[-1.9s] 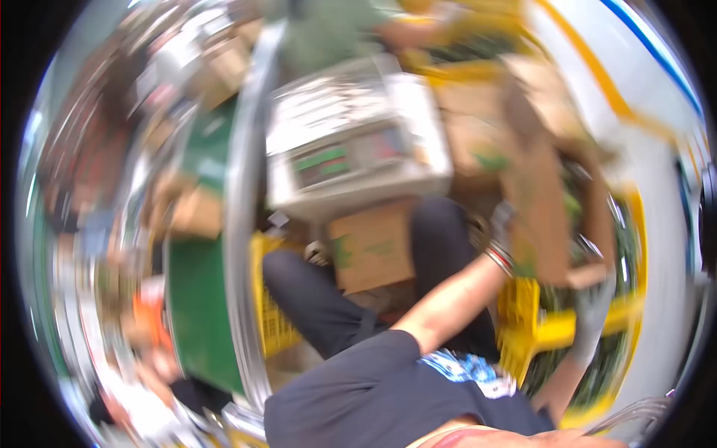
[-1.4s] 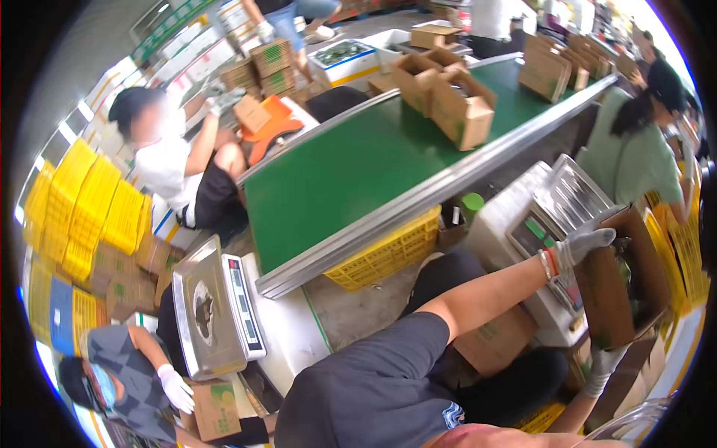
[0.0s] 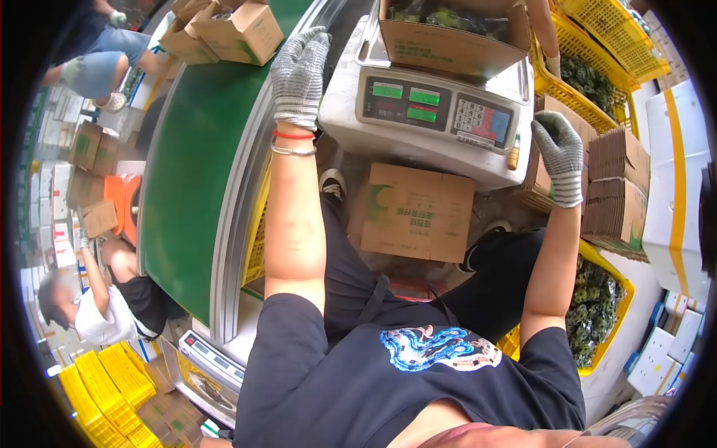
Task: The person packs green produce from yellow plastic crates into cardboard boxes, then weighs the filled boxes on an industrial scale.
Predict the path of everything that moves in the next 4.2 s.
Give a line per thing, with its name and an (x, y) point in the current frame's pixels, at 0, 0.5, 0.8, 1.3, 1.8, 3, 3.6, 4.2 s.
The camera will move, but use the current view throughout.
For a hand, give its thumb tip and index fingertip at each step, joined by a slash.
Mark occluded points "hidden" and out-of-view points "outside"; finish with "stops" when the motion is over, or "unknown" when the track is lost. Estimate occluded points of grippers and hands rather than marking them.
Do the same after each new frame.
printed cardboard box: (454, 34) (454, 34) (450, 18) (454, 17) (425, 9) (221, 61) stops
printed cardboard box: (417, 213) (417, 213) (417, 213) (417, 213) (417, 213) (413, 216) (419, 215) (442, 220)
left hand: (320, 37)/(322, 30) (368, 15)/(362, 1) (391, 5)/outside (411, 7)/(412, 3) outside (354, 139)/(345, 138) (384, 199)/(374, 187) (368, 208)/(373, 188)
right hand: (533, 125)/(534, 119) (507, 44)/(503, 27) (447, 24)/(431, 14) (495, 41)/(498, 5) (480, 70)/(491, 13) (422, 221)/(438, 201) (457, 220)/(477, 205) (492, 208)/(506, 198)

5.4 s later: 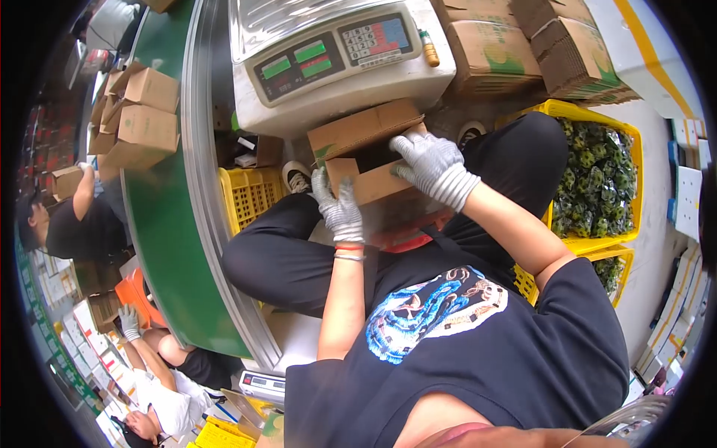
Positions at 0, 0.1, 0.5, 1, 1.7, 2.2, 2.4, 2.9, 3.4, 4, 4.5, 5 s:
printed cardboard box: (370, 151) (363, 154) (381, 139) (473, 155) (542, 120) (604, 237) (596, 225) (590, 245) (589, 229) (584, 241) (589, 236) (586, 250)
handful of wrapped green limes: hidden hidden hidden hidden hidden (555, 301) (557, 298) (604, 291) (576, 233) hidden hidden hidden
handful of wrapped green limes: hidden hidden hidden hidden hidden hidden hidden hidden (538, 319) (539, 321) (545, 306) (614, 305)
left hand: (349, 177)/(320, 167) (347, 176)/(316, 168) (349, 170)/(320, 161) (403, 162)/(405, 131) (465, 84)/(422, 39) (608, 208)/(598, 201) (593, 193)/(588, 193) (591, 208)/(587, 209) (581, 193)/(587, 201) (581, 199)/(583, 203) (586, 196)/(585, 199) (588, 211)/(589, 212)
right hand: (399, 173)/(393, 144) (397, 166)/(383, 129) (409, 180)/(396, 152) (444, 166)/(453, 125) (555, 261)/(571, 262) (552, 298)/(561, 299) (552, 297)/(560, 294) (601, 300)/(627, 287) (530, 317)/(543, 322) (531, 323)/(545, 324) (539, 304)/(551, 304) (618, 311)/(621, 296)

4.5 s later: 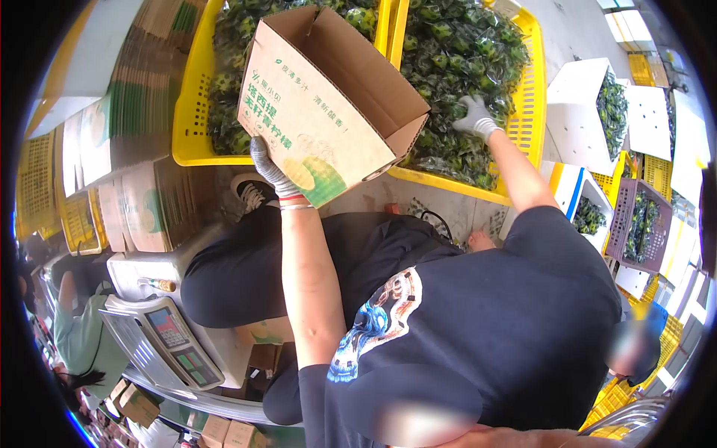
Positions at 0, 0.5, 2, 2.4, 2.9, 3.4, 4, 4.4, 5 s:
printed cardboard box: (327, 104) (347, 110) (264, 136) (130, 214) (131, 387) (138, 378) stops
handful of wrapped green limes: (462, 114) (461, 72) hidden hidden (132, 403) hidden hidden hidden hidden
handful of wrapped green limes: hidden hidden (187, 178) (64, 224) (138, 412) (140, 393) stops
left hand: (251, 140)/(273, 108) (274, 134)/(291, 102) (208, 197)/(215, 146) (162, 309)/(135, 273) outside/(147, 441) (160, 423)/(153, 423) (177, 426)/(171, 428) (179, 420)/(173, 425) (95, 283)/(83, 278)
right hand: (456, 126)/(464, 102) (475, 71)/(448, 47) (288, 121)/(248, 41) (224, 288)/(179, 260) (145, 362)/(100, 358) (137, 353)/(107, 348) unknown

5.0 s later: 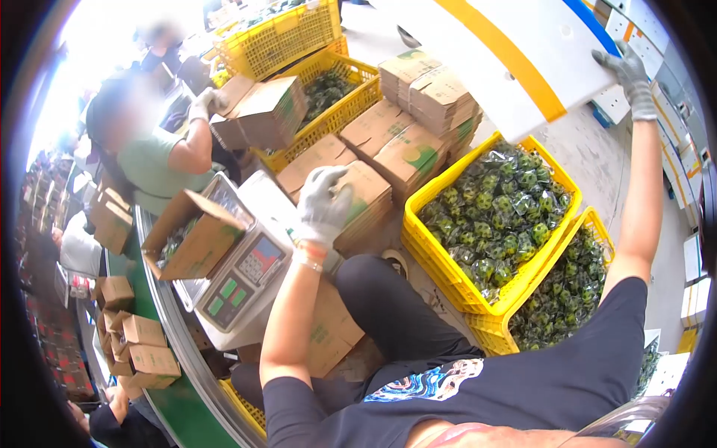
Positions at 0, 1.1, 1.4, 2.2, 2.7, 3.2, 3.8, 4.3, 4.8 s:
white foam box with blue and yellow tape: (521, 56) (569, 121) (564, 128) (558, 141) (558, 138) (559, 137) (551, 119) (504, 100) (503, 92)
tied bundle of flat cardboard boxes: (428, 92) (451, 75) (445, 75) (440, 78) (433, 79) (402, 99) (390, 110) stops
left hand: (346, 186)/(345, 171) (451, 98)/(448, 94) (447, 94)/(443, 91) (458, 91)/(448, 83) (451, 82)/(448, 80) (341, 86)/(338, 87) (346, 96)/(323, 94) (341, 85)/(336, 88) (361, 90)/(349, 89)
right hand: (593, 52)/(604, 42) (628, 173)/(638, 171) (625, 180)/(634, 177) (610, 183)/(618, 172) (610, 188)/(615, 178) (608, 189)/(616, 180) (596, 162)/(606, 150) (543, 131)/(554, 119) (546, 135)/(557, 124)

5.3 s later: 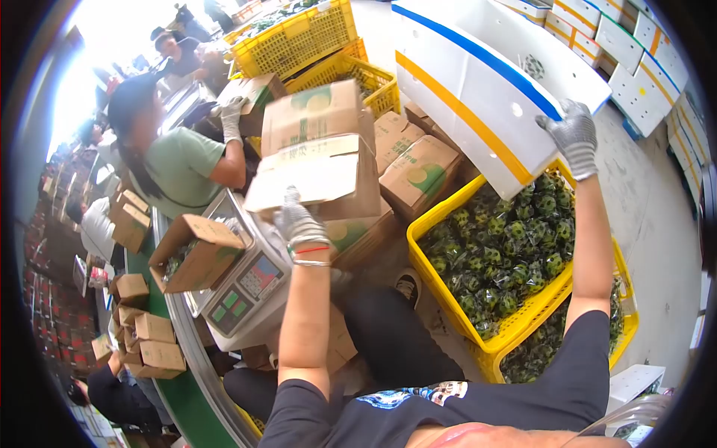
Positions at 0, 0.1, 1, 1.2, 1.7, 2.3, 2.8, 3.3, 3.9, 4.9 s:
printed cardboard box: (196, 253) (196, 253) (196, 253) (196, 253) (196, 253) (196, 256) (194, 261) (196, 249) (163, 314) (173, 384)
printed cardboard box: (339, 339) (339, 339) (339, 339) (339, 339) (339, 339) (339, 339) (339, 339) (339, 339) (339, 339) (325, 336)
white foam box with blue and yellow tape: (495, 87) (477, 81) (440, 89) stops
tied bundle of flat cardboard boxes: (316, 155) (317, 182) (319, 165) stops
left hand: (291, 184)/(290, 183) (308, 205)/(307, 205) (196, 345)/(194, 342) (204, 346)/(200, 342) (164, 305)/(160, 296) (165, 283)/(159, 275) (165, 285)/(159, 276) (166, 267)/(175, 269) (146, 351)/(145, 346) (296, 358)/(293, 359)
right hand: (537, 120)/(548, 108) (510, 113)/(525, 104) (465, 274)/(482, 256) (460, 287)/(469, 288) (436, 271)/(438, 258) (178, 270)/(183, 266) (171, 276)/(168, 277) (208, 254)/(192, 236) (191, 328)/(163, 293) (331, 332)/(335, 308)

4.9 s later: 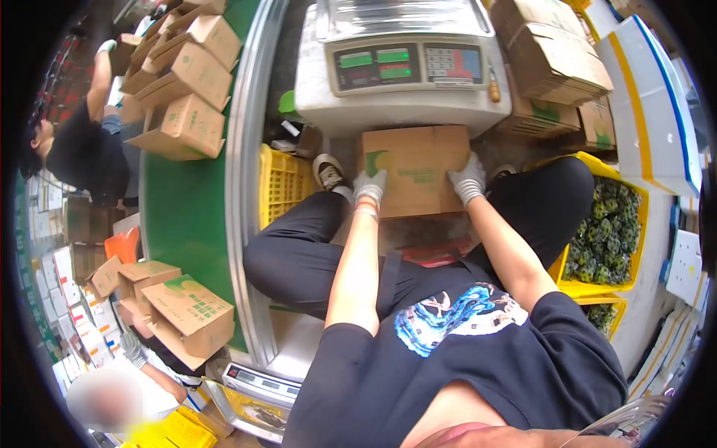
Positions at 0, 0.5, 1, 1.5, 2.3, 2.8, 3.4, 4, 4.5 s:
printed cardboard box: (416, 170) (431, 161) (438, 164) (439, 166) (452, 164) (451, 163) (430, 167) (439, 165) (487, 183)
left hand: (384, 172)/(370, 172) (374, 167)/(368, 154) (426, 196)/(395, 154) (428, 202)/(423, 188) (431, 203)/(424, 194) (432, 203)/(424, 193) (405, 179)/(359, 163) (412, 179)/(389, 151) (472, 202)/(483, 150)
right hand: (451, 172)/(472, 153) (481, 152)/(499, 131) (465, 181)/(466, 133) (486, 186)/(485, 181) (503, 189)/(498, 177) (518, 183)/(516, 146) (466, 174)/(462, 131) (462, 173)/(479, 143) (611, 237)/(615, 235)

